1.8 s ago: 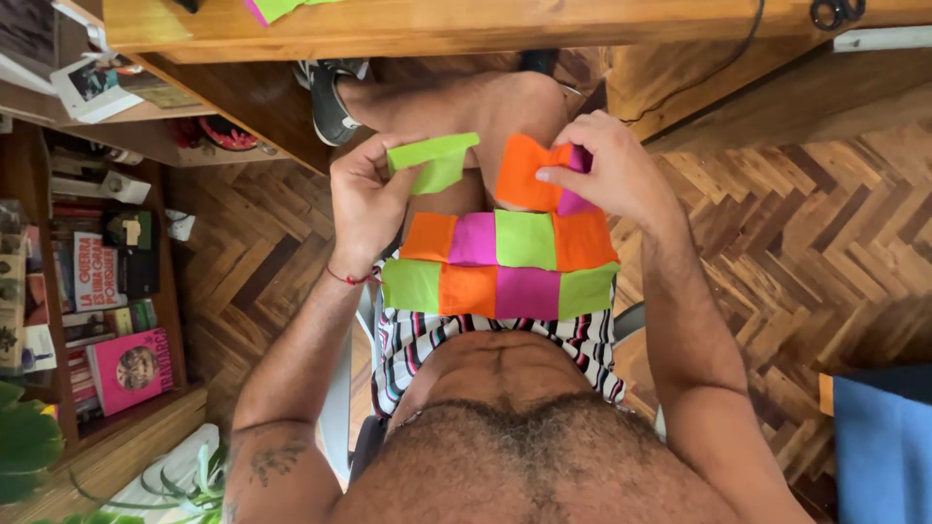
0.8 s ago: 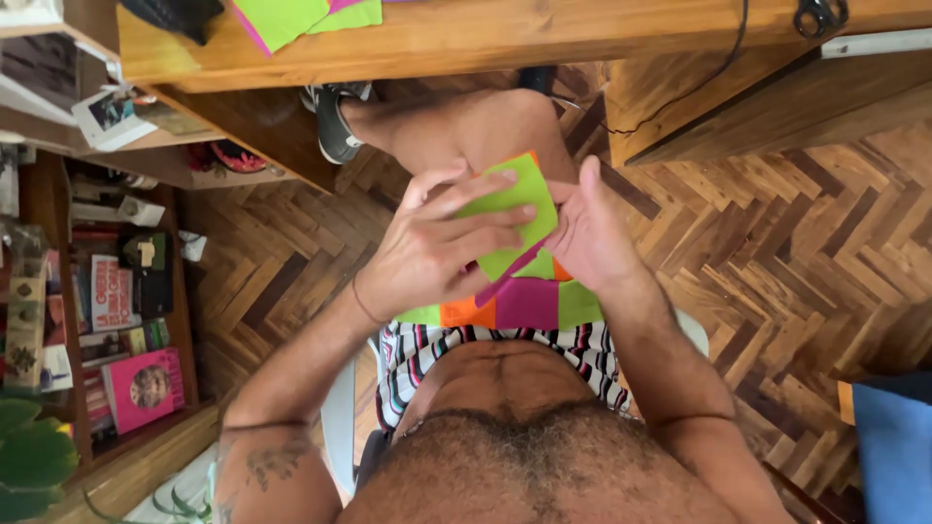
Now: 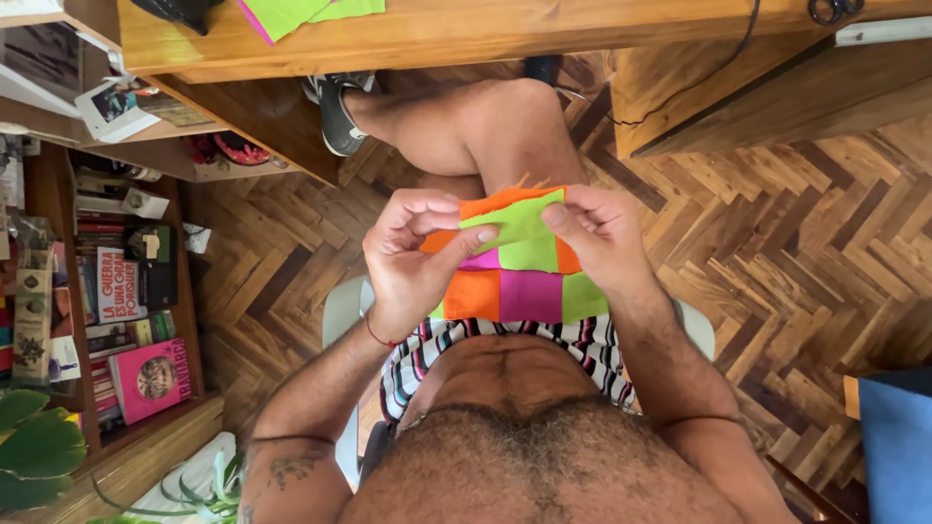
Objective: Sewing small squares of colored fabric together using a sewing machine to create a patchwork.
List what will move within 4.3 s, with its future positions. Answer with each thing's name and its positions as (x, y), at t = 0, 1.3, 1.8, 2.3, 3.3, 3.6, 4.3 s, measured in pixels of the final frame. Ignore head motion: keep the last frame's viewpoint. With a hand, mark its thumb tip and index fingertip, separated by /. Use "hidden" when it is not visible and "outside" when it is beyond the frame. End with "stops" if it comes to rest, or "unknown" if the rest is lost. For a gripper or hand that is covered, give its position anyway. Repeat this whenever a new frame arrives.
lime green fabric square: (513, 221) (519, 217) (527, 216) (531, 214) (524, 190) stops
orange and magenta two-square fabric strip: (507, 199) (517, 200) (525, 236) (533, 244) (521, 221) (518, 213) (521, 212)
left hand: (491, 236)/(453, 202) (494, 231)/(463, 182) (506, 232)/(469, 180) (506, 222)/(472, 175) (501, 206)/(466, 155) (482, 189)/(453, 155) (480, 193)/(450, 159)
right hand: (546, 213)/(538, 202) (562, 217)/(558, 204) (563, 211)/(562, 199) (562, 192)/(562, 182) (550, 186)/(549, 172) (543, 177)/(544, 164) (551, 175)/(554, 162)

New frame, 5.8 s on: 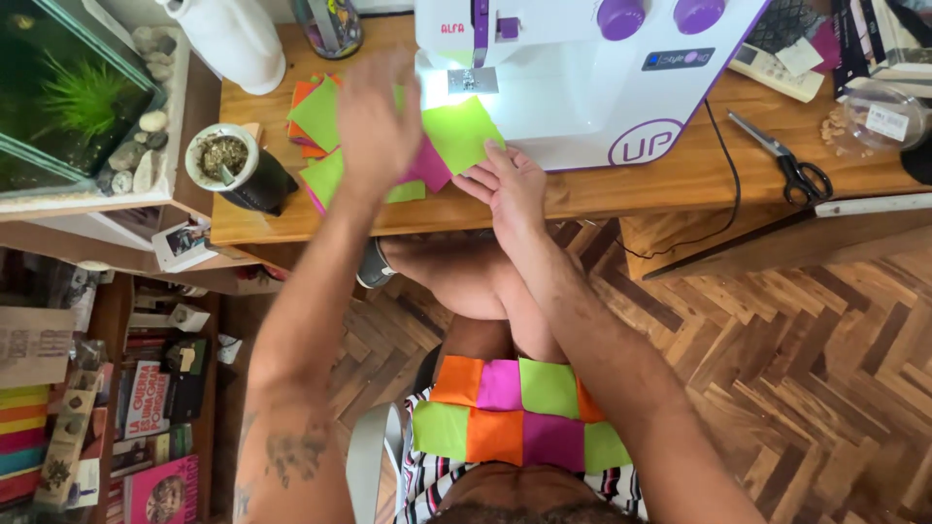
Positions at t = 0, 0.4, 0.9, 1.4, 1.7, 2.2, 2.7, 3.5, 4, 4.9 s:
lime green fabric square: (462, 132) (456, 119) (448, 110) (451, 102) (449, 104) (453, 103) (455, 101) (459, 97) (439, 105) (439, 101)
eight-square patchwork panel: (521, 412) (521, 412) (521, 412) (521, 412) (521, 412) (521, 412) (559, 406) (875, 126) (748, 84) (748, 84)
left hand: (422, 85)/(407, 59) (489, 179)/(468, 121) (479, 179)/(461, 117) (479, 187)/(464, 114) (473, 187)/(460, 115) (468, 185)/(456, 125) (467, 171)/(436, 141) (479, 185)/(463, 113) (476, 186)/(455, 114) (474, 187)/(454, 110)
right hand: (489, 145)/(487, 153) (488, 154)/(484, 153) (515, 60)/(501, 25) (521, 39)/(511, 11) (514, 23)/outside (554, 188)/(553, 182) (561, 435)/(594, 366) (891, 121)/(931, 69) (699, 139)/(718, 122) (560, 131)/(563, 120)

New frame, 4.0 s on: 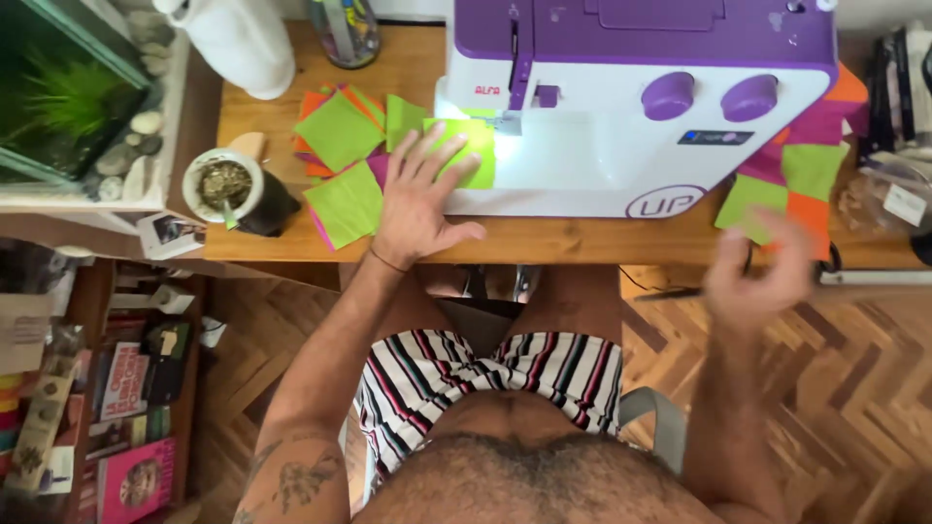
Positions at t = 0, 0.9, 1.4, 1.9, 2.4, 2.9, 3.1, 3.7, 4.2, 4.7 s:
lime green fabric square: (465, 153) (465, 149) (463, 144) (465, 141) (466, 141) (467, 139) (467, 137) (466, 133) stops
left hand: (494, 243)/(479, 160) (492, 245)/(479, 157) (489, 232)/(476, 153) (485, 230)/(476, 150) (485, 248)/(483, 149) (488, 245)/(483, 147) (488, 243)/(482, 146) (487, 236)/(481, 144) (484, 232)/(480, 140) (484, 231)/(478, 135)
right hand: (731, 226)/(753, 212) (593, 211)/(597, 198) (551, 135)/(559, 90) (572, 139)/(554, 97) (475, 208)/(481, 173) (471, 207)/(481, 167) (470, 206)/(481, 165) stops

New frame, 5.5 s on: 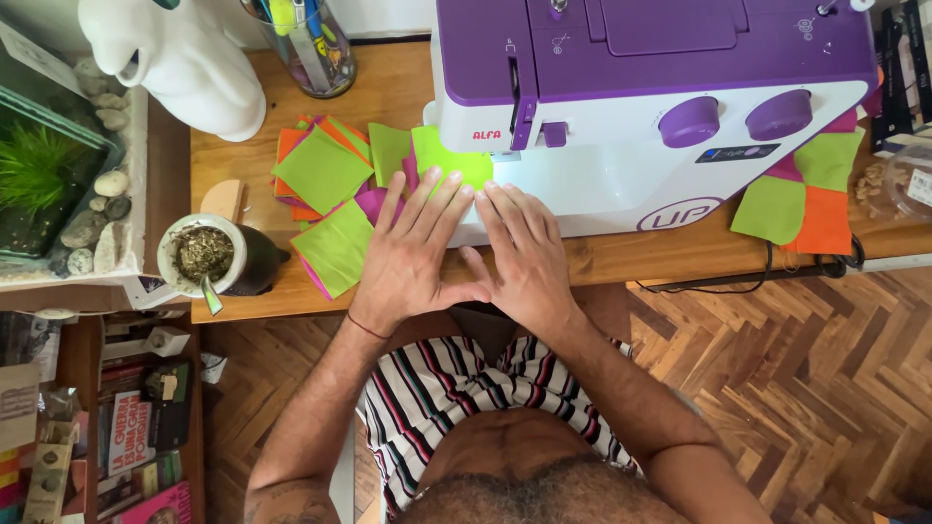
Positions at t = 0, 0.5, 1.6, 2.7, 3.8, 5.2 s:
lime green fabric square: (451, 162) (452, 161) (442, 148) (440, 145) (435, 136) (431, 128)
left hand: (500, 306)/(471, 190) (499, 303)/(470, 187) (495, 297)/(469, 181) (496, 289)/(468, 176) (492, 276)/(469, 167) (488, 238)/(470, 130)
right hand: (461, 243)/(478, 196) (460, 242)/(477, 193) (457, 239)/(477, 185) (455, 239)/(480, 181) (546, 177)/(552, 128) (552, 175)/(548, 133)

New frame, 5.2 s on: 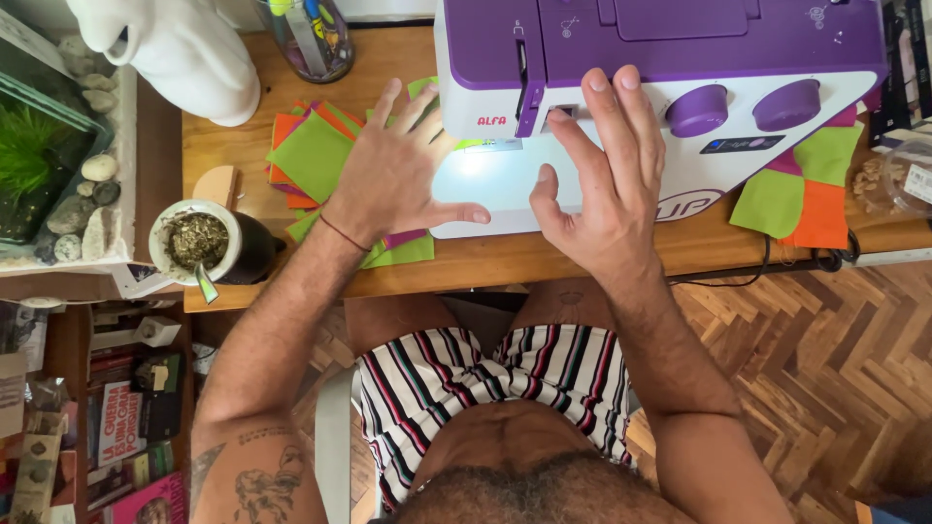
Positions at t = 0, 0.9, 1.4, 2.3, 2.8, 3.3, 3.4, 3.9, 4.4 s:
lime green fabric square: (434, 112) (434, 101) (434, 98) (432, 100) (433, 98) (432, 98) (433, 103) (434, 121) (416, 148)
left hand: (491, 226)/(473, 116) (490, 219)/(458, 119) (492, 216)/(458, 116) (486, 216)/(450, 120) (489, 216)/(460, 109) (486, 213)/(444, 117) (481, 213)/(442, 113) (429, 107)/(411, 71) (422, 126)/(410, 105)
right hand: (559, 162)/(555, 118) (562, 163)/(555, 123) (584, 161)/(552, 125) (570, 160)/(554, 114) (549, 143)/(539, 142) (533, 117)/(531, 104) (531, 118)/(529, 101) (571, 240)/(564, 205) (849, 258)/(861, 246)

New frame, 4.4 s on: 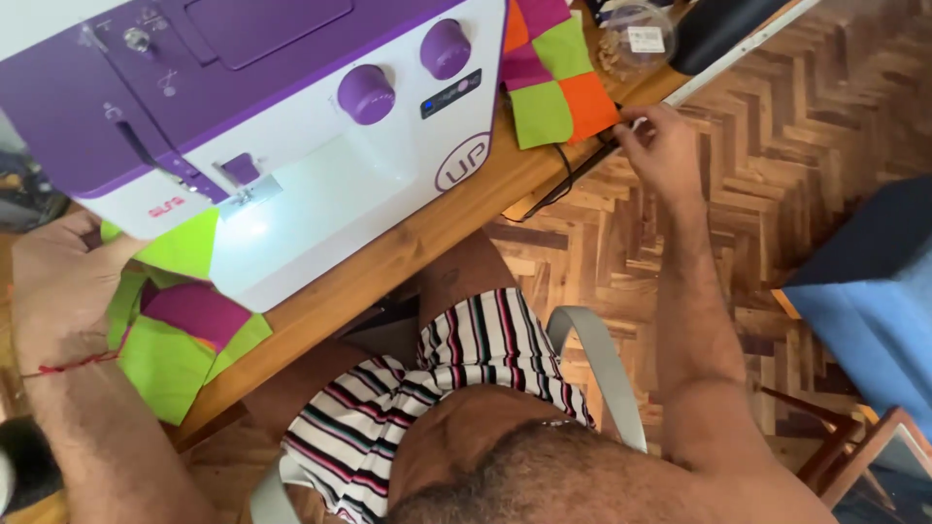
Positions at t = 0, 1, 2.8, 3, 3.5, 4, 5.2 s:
lime green fabric square: (175, 245) (153, 333) (252, 328) (272, 349) (296, 350) (319, 324) (250, 301)
orange and magenta two-square fabric strip: hidden (185, 364) (323, 364) (347, 358) (361, 362) (232, 376) (214, 359)
black-handled scissors: (623, 127) hidden (679, 115) (662, 126) (641, 113) (609, 86) (564, 136)
left hand: (162, 223)/(139, 208) (158, 329)/(88, 314) (231, 339)/(184, 272) (264, 361)/(204, 295) (287, 365)/(233, 299) (339, 406)/(326, 401) (249, 292)/(204, 269)
right hand: (621, 128)/(624, 114) (670, 279)/(647, 240) (674, 155)/(675, 130) (675, 160)/(682, 140) (646, 134)/(651, 113) (619, 103)/(625, 82) (305, 298)/(306, 300)

